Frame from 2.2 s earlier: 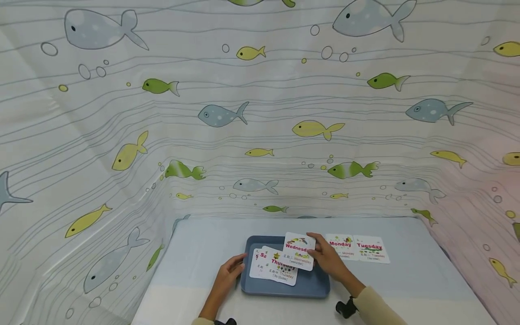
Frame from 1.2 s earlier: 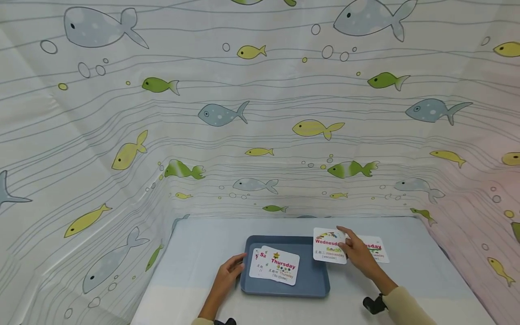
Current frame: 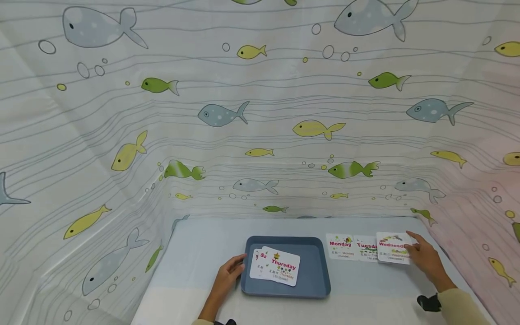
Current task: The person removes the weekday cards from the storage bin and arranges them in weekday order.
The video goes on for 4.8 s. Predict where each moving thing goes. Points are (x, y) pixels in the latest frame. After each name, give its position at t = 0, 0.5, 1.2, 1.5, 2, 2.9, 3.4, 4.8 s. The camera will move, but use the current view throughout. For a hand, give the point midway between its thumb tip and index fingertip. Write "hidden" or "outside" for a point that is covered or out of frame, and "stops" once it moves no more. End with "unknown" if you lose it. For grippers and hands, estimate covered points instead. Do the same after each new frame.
Wednesday card: (393, 248) (401, 249) (399, 249) (399, 249) (399, 250) (400, 250) stops
right hand: (406, 238) (410, 237) (401, 249) (398, 253) (397, 254) (397, 255) (401, 252) (328, 240)

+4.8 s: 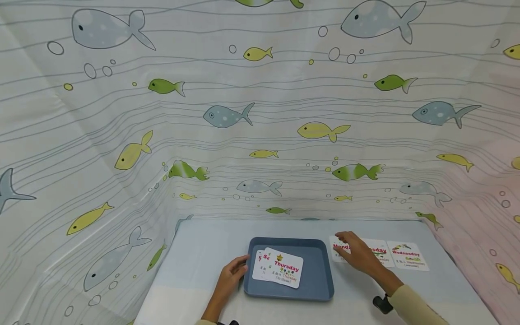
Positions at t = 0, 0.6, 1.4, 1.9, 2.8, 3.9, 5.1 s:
Thursday card: (286, 269) (286, 269) (286, 269) (286, 269) (286, 269) (287, 269) (298, 265)
right hand: (332, 243) (315, 247) (296, 259) (290, 265) (286, 271) (287, 266) (299, 255)

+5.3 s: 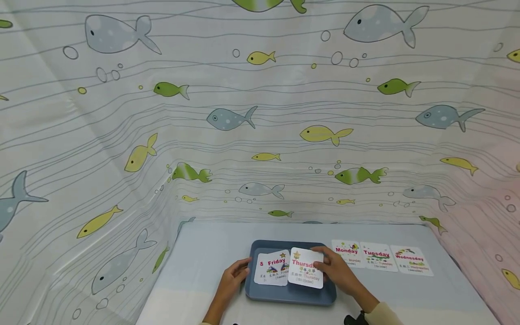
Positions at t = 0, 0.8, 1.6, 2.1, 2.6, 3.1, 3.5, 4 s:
Thursday card: (306, 268) (336, 272) (362, 291) (358, 293) stops
right hand: (307, 258) (339, 262) (362, 280) (357, 281) (356, 284) (356, 288) stops

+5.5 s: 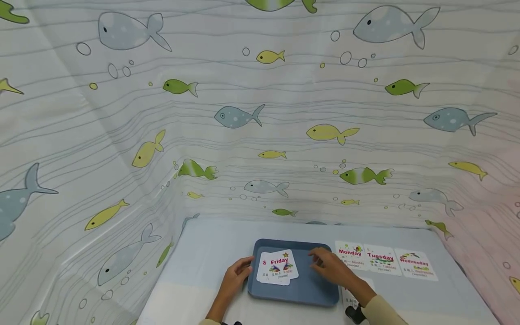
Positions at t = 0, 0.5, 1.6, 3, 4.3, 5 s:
right hand: (305, 262) (287, 266) (280, 268) (281, 265) (284, 253) (288, 252)

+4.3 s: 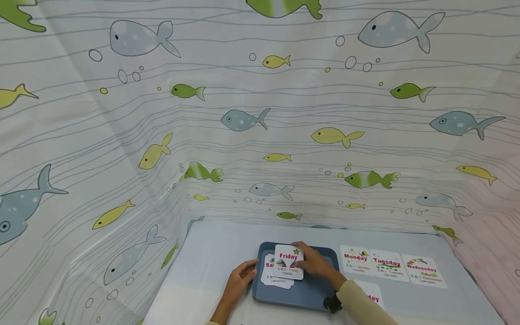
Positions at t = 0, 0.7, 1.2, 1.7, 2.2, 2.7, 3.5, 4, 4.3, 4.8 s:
Friday card: (289, 262) (294, 264) (301, 263) (315, 261) (327, 262) (353, 267) (385, 284) (403, 297) stops
right hand: (289, 256) (292, 256) (301, 255) (317, 254) (330, 255) (355, 261) (388, 278) (403, 290) (404, 293) (401, 302)

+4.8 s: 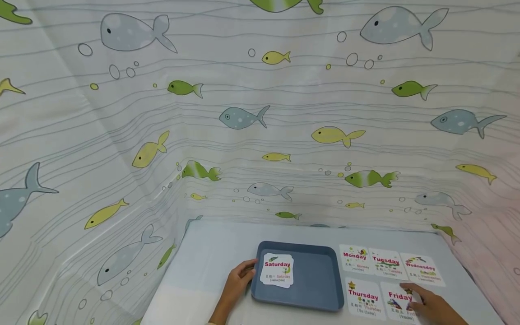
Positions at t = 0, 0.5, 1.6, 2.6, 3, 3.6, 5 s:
right hand: (400, 302) (399, 302) (398, 302) (354, 273) (336, 266) (315, 260) (280, 269)

